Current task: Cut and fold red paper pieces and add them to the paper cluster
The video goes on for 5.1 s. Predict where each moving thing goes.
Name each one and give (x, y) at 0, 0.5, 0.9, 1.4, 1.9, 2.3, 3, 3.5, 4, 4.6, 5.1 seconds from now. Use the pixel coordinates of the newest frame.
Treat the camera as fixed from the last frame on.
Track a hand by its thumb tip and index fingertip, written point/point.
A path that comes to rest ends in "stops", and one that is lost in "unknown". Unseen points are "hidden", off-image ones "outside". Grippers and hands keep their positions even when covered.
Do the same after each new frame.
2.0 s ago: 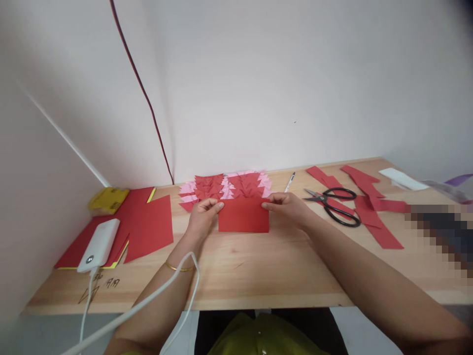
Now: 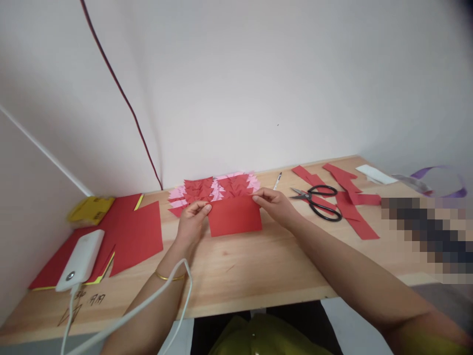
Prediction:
red paper sheet: (235, 215) (229, 208) (228, 199) (230, 213) (240, 229) (242, 232) (238, 229) (240, 230) (259, 229) (248, 237) (239, 242)
left hand: (211, 206)/(209, 207) (207, 208)/(207, 205) (205, 211)/(205, 211) (207, 208)/(204, 206) (216, 216)/(214, 221) (220, 220)/(227, 216) (246, 241)/(254, 228) (241, 243)/(239, 219) (226, 247)/(221, 223) (243, 254)/(245, 234) (233, 240)/(234, 228)
right hand: (254, 198)/(253, 202) (254, 201)/(252, 199) (256, 201)/(257, 202) (255, 201)/(255, 200) (255, 211)/(257, 211) (257, 216)/(253, 213) (239, 222)/(236, 208) (236, 240)/(240, 215) (263, 235)/(262, 213) (257, 289)/(256, 241) (310, 205)/(319, 202)

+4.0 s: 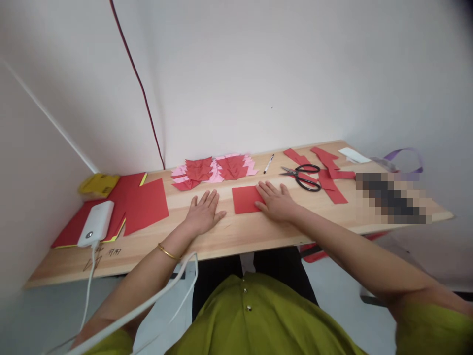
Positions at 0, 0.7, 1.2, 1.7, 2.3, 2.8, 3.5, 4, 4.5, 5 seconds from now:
red paper sheet: (251, 199) (242, 203) (235, 208) (235, 207) (236, 208) (235, 208) (235, 209) stops
black-handled scissors: (302, 176) (302, 176) (301, 172) (300, 172) (274, 189) (272, 201) (268, 201) (266, 210) stops
left hand: (224, 212)/(219, 196) (237, 217)/(240, 203) (229, 205)/(230, 197) (237, 200)/(235, 196) (235, 196)/(237, 196) (235, 197)/(239, 188) (236, 198)/(237, 189) (241, 204)/(245, 198) (240, 213)/(248, 205) (239, 212)/(246, 204)
right hand: (254, 203)/(255, 187) (248, 239)/(249, 207) (295, 178)/(303, 177) (296, 180)/(298, 177) (278, 197)/(268, 190) (277, 210)/(265, 203) (277, 208)/(265, 206) (274, 220)/(263, 216) (274, 224)/(262, 219) (272, 228)/(262, 222)

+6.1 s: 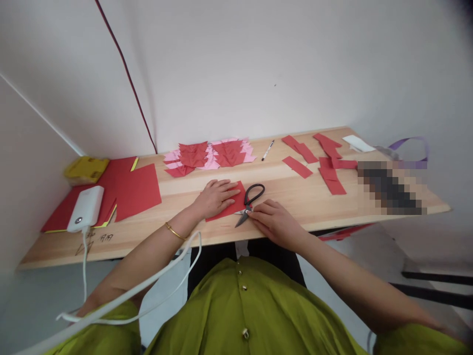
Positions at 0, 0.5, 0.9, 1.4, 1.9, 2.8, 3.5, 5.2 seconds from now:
black-handled scissors: (250, 205) (247, 207) (244, 208) (241, 209) (240, 209) (229, 212) (291, 176) (299, 177)
left hand: (233, 201)/(241, 192) (234, 201)/(241, 192) (233, 200)/(240, 192) (231, 197)/(240, 190) (218, 207)/(225, 201) (217, 207)/(225, 200) (213, 200)/(219, 196) (116, 187)/(110, 186)
right hand: (253, 222)/(245, 216) (250, 223)/(243, 217) (247, 224)/(240, 219) (243, 226)/(236, 221) (243, 225)/(236, 220) (232, 230)/(225, 224) (289, 188)/(283, 184) (231, 199)/(225, 182)

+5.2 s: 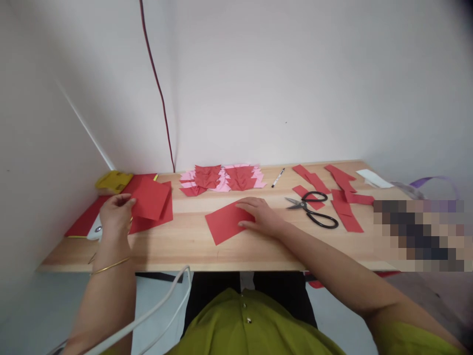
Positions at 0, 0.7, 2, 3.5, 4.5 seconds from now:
red paper sheet: (230, 221) (239, 215) (240, 205) (246, 202) (244, 197)
left hand: (138, 200)/(133, 199) (233, 207)/(235, 201) (231, 196)/(223, 198) (233, 203)/(236, 199) (233, 197)/(236, 197)
right hand: (241, 224)/(236, 206) (245, 222)/(246, 208) (252, 200)/(246, 195) (254, 202)/(250, 196) (251, 203)/(248, 199)

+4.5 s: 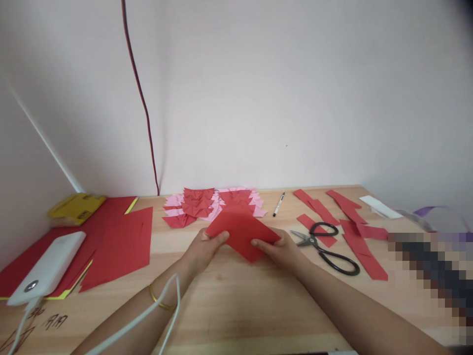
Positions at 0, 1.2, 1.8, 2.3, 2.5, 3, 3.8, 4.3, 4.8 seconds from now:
red paper sheet: (244, 235) (244, 245) (255, 263) (229, 220) (235, 228) (232, 224) (230, 221) (227, 219) (224, 220)
left hand: (230, 235)/(234, 233) (236, 240)/(242, 243) (245, 256)/(237, 273) (221, 222)/(225, 222) (227, 227)/(231, 221) (222, 223)/(227, 214) (234, 235)/(229, 218) (230, 230)/(227, 223) (234, 232)/(229, 220)
right hand: (254, 243)/(249, 235) (259, 230)/(255, 231) (264, 224)/(261, 232) (262, 234)/(257, 214) (260, 239)/(250, 231) (258, 240)/(253, 236) (259, 233)/(263, 233) (254, 236)/(254, 242) (251, 240)/(251, 248)

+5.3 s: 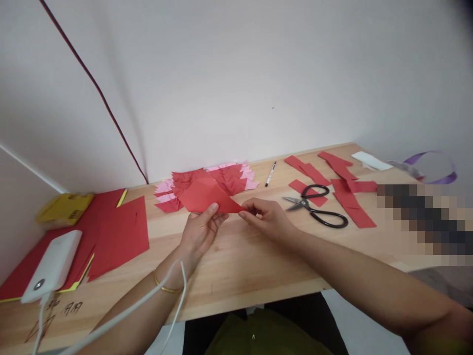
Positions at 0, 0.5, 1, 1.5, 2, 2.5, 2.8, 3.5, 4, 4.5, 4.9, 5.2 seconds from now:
red paper sheet: (209, 196) (206, 197) (205, 197) (204, 197) (204, 198) (205, 196) (205, 198) (206, 192) (212, 195) (222, 202) (226, 206) (227, 205)
left hand: (218, 204)/(215, 200) (230, 212)/(227, 209) (226, 210)/(224, 208) (226, 210)/(224, 209) (226, 209)/(226, 208) (225, 208)/(226, 207) (226, 207)/(227, 207) (220, 204)/(221, 209) (228, 208)/(230, 209) (239, 215)/(243, 216) (242, 220)/(247, 216) (235, 214)/(234, 210)
right hand: (242, 213)/(241, 214) (242, 215)/(241, 215) (243, 215)/(241, 215) (243, 213)/(242, 217) (244, 213)/(244, 215) (246, 212)/(245, 213) (246, 209)/(248, 213) (243, 211)/(245, 214) (243, 209)/(241, 207) (248, 203)/(243, 205) stops

